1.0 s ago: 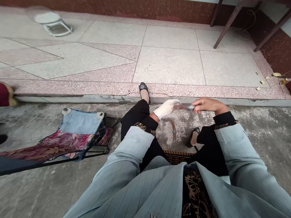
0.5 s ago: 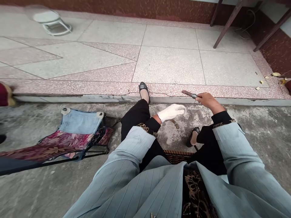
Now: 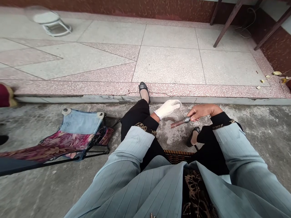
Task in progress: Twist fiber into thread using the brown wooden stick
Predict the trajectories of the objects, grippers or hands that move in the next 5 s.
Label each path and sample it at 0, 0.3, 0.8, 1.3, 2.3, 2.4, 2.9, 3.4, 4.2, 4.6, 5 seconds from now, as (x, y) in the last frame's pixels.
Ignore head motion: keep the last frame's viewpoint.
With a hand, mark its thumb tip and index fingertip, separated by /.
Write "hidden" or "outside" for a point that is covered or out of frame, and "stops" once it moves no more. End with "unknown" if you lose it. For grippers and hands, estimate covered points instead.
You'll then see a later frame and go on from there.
brown wooden stick wound with thread: (189, 119) (199, 92) (197, 103) (191, 110) (191, 114) (194, 101) (195, 98) (191, 119) (188, 128) (186, 112) (186, 120)
curved wooden spindle: (171, 120) (171, 122) (175, 126) (174, 127) (171, 129) (173, 128) (176, 129) (178, 131) (178, 134) (176, 136) (176, 128)
left hand: (181, 106)/(181, 108) (185, 109)/(185, 113) (187, 115)/(186, 119) (182, 104)/(181, 107) (184, 110)/(183, 112) (186, 109)/(185, 112) (190, 115)/(187, 118) (184, 111)/(182, 113) (178, 126)/(178, 127) (177, 121)/(177, 125) (174, 126)/(173, 128)
right hand: (192, 122)/(192, 123) (198, 93)/(199, 96) (194, 104)/(196, 106) (192, 113)/(190, 114) (193, 118)/(190, 119) (195, 105)/(192, 106) (194, 100)/(195, 101) (194, 123)/(191, 123) (188, 131)/(189, 131) (186, 114)/(186, 117) (184, 122)/(184, 123)

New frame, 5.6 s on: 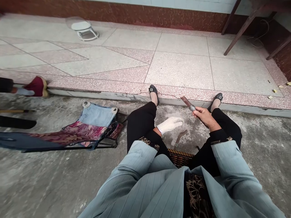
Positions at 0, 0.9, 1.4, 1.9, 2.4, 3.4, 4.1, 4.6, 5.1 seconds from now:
brown wooden stick wound with thread: (194, 110) (191, 115) (194, 126) (195, 112) (195, 126) (195, 125) (195, 111) (191, 125) (194, 112)
curved wooden spindle: (181, 136) (176, 140) (176, 140) (177, 140) (176, 140) (178, 140) (182, 137) stops
left hand: (183, 123)/(183, 126) (181, 121)/(180, 123) (182, 127)/(181, 128) (184, 127)/(184, 128) (183, 127)/(183, 127) (183, 130)/(183, 130) (185, 126)/(183, 128) (182, 121)/(181, 123) (185, 126)/(184, 128)
right hand: (193, 112)/(192, 113) (191, 118)/(191, 121) (191, 129)/(192, 130) (192, 112)/(194, 115) (192, 128)/(194, 129) (192, 128)/(194, 129) (193, 111)/(194, 114) (191, 129)/(189, 130) (192, 114)/(194, 116)

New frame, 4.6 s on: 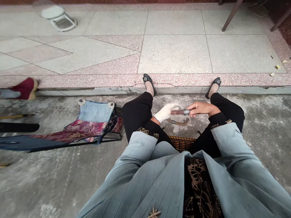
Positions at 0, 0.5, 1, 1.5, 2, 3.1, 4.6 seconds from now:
brown wooden stick wound with thread: (189, 111) (191, 98) (189, 116) (195, 94) (188, 117) (188, 118) (191, 101)
left hand: (180, 108)/(179, 110) (183, 112)/(182, 115) (180, 110)/(181, 111) (183, 115)/(181, 117) (178, 106)/(178, 108) (181, 112)/(180, 113) (181, 112)/(180, 114)
right hand: (189, 115)/(187, 117) (190, 100)/(191, 103) (189, 119)/(191, 120) (193, 95)/(194, 97) (188, 118)/(188, 118) (190, 121)/(186, 122) (189, 103)/(190, 105)

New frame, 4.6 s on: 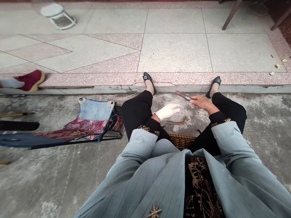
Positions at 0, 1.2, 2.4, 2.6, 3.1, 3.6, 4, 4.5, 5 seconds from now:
brown wooden stick wound with thread: (191, 99) (192, 106) (193, 105) (190, 120) (194, 96) (191, 119) (195, 95) (194, 108) (195, 94)
curved wooden spindle: (175, 123) (175, 123) (178, 123) (180, 123) (181, 123) (181, 121) (179, 121) stops
right hand: (189, 102)/(190, 103) (190, 108)/(191, 110) (191, 107)/(192, 109) (192, 123)/(192, 123) (192, 97)/(194, 99) (192, 122)/(193, 122) (194, 96)/(194, 98) (191, 112)/(192, 112) (193, 95)/(194, 98)

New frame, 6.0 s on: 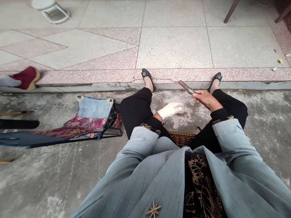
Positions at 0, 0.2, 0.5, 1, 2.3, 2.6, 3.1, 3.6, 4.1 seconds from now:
brown wooden stick wound with thread: (193, 93) (192, 94) (193, 103) (194, 96) (192, 102) (189, 117) (192, 93) (190, 114) (193, 97)
curved wooden spindle: (180, 114) (181, 114) (180, 113) (178, 112) (174, 119) (172, 119) (172, 119) (171, 119) hidden
right hand: (191, 95)/(193, 97) (191, 96)/(192, 98) (191, 106)/(193, 107) (194, 99)/(192, 101) (191, 105)/(192, 107) (192, 119)/(191, 119) (191, 95)/(192, 98) (193, 118)/(191, 119) (191, 99)/(192, 101)

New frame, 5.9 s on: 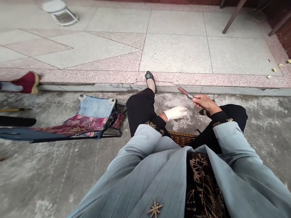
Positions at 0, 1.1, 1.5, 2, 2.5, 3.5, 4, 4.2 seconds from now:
brown wooden stick wound with thread: (193, 99) (191, 103) (195, 98) (192, 117) (196, 100) (201, 103) (193, 99) (194, 98)
left hand: (189, 113)/(185, 115) (184, 110)/(183, 114) (186, 114)/(186, 116) (182, 108)/(183, 110) (188, 114)/(187, 116) (183, 110)/(183, 112) (186, 108)/(185, 111) (187, 112)/(186, 114)
right hand: (191, 100)/(193, 102) (192, 106)/(191, 108) (194, 99)/(194, 100) (194, 118)/(192, 119) (194, 102)/(196, 104) (196, 107)/(198, 108) (192, 100)/(194, 102) (193, 99)/(193, 101)

